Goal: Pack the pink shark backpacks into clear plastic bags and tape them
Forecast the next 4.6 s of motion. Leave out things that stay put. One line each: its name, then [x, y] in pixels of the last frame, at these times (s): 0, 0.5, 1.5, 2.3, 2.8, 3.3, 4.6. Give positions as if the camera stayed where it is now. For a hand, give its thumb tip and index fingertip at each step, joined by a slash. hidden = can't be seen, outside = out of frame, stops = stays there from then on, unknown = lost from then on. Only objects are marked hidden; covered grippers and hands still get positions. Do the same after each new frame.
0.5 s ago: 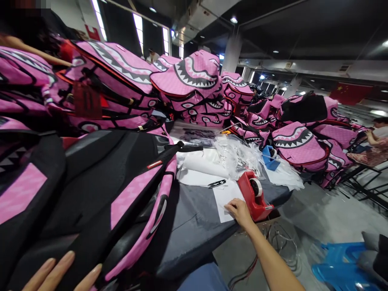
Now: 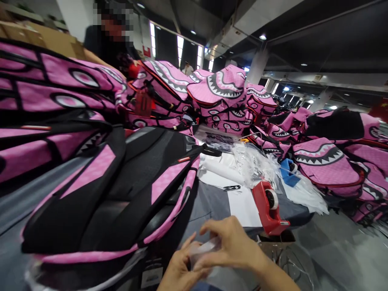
pink shark backpack: [118, 198] [118, 198] [118, 198] [125, 200] [120, 203] [104, 212] [115, 204]
white tissue paper sheet: [203, 249] [195, 269] [152, 267] [149, 262] [164, 262] hidden hidden
left hand: [208, 263]/[207, 251] [152, 282]/[148, 261] unknown
right hand: [196, 263]/[202, 242] [193, 251]/[190, 260] [147, 244]/[165, 254] [146, 259]/[153, 259] [143, 247]/[146, 252] [114, 284]/[124, 279] [130, 280]/[135, 275]

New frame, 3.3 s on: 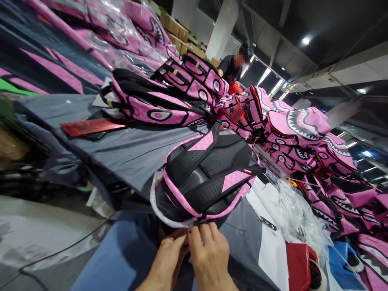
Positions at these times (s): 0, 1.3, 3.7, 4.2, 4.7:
right hand: [195, 231]/[192, 231] [194, 236]/[195, 235] outside [207, 230]/[209, 237] [211, 228]/[208, 234]

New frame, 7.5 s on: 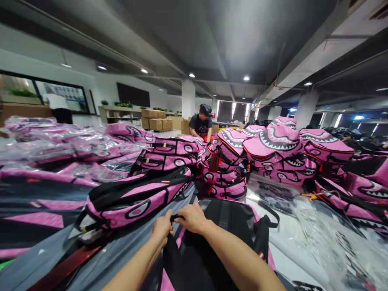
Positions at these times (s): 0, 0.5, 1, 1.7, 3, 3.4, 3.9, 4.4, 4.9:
pink shark backpack: [215, 251] [209, 252] [227, 249] [220, 236] [219, 243] [219, 244] [216, 273] [211, 250] [212, 244]
left hand: [172, 205]/[172, 210] [165, 203]/[163, 209] [216, 196]/[208, 200] [257, 225]/[261, 226] [198, 235]/[197, 225] [212, 210]/[210, 200] [207, 223]/[207, 223] [226, 228]/[215, 211] [217, 226]/[213, 214]
right hand: [173, 221]/[177, 220] [174, 212]/[173, 201] [214, 285]/[216, 290] [250, 217]/[253, 215] [230, 214]/[231, 198] [234, 222]/[231, 207] [230, 230]/[228, 221] [223, 207]/[224, 203] [234, 205]/[232, 196]

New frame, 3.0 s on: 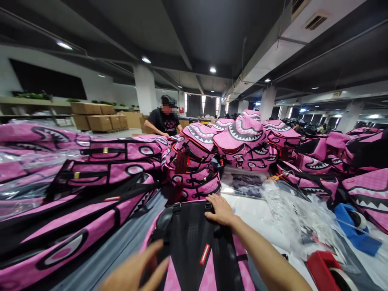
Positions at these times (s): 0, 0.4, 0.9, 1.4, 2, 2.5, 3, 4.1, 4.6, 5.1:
pink shark backpack: [194, 251] [194, 252] [194, 283] [186, 260] [187, 253] [180, 260] [178, 273] [183, 278] [189, 258] [188, 248]
left hand: [164, 254]/[163, 241] [182, 217]/[179, 207] [178, 233]/[180, 232] [201, 231]/[188, 216] [192, 232]/[186, 219] [175, 227]/[178, 219] outside unknown
right hand: [204, 215]/[204, 199] [208, 223]/[204, 208] [206, 232]/[203, 222] [197, 209]/[198, 204] [209, 203]/[207, 195] outside/[171, 275] [194, 249]/[186, 250] [179, 289]/[177, 270] [203, 221]/[201, 217] [233, 197]/[236, 198]

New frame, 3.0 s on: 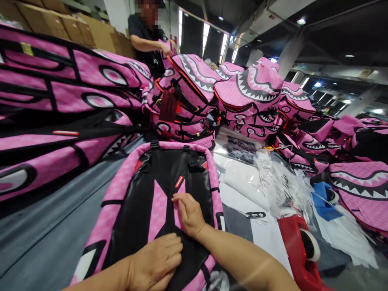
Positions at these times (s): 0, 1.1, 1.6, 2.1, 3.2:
pink shark backpack: [161, 218] [166, 223] [174, 205] [174, 196] [176, 204]
clear plastic bag: hidden hidden [243, 155] [235, 153] [237, 164]
right hand: [180, 201]/[171, 200] [161, 232]/[159, 217] [191, 177]/[189, 172] [226, 159]/[228, 160] [226, 137]/[230, 150]

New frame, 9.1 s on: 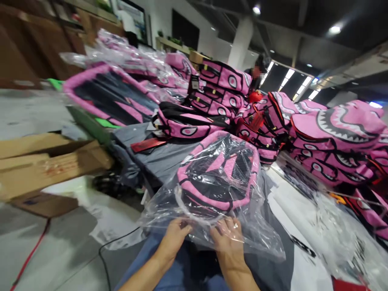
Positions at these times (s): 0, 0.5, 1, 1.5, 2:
clear plastic bag: [213, 198] [212, 197] [213, 201] [203, 197] [199, 191]
left hand: [198, 223]/[198, 221] [197, 222]/[200, 225] [197, 250]/[197, 253] [212, 246]/[214, 235] [230, 256]/[228, 248]
right hand: [211, 227]/[206, 227] [206, 230]/[203, 225] [200, 230]/[193, 224] [228, 274]/[227, 260] [249, 276]/[248, 259]

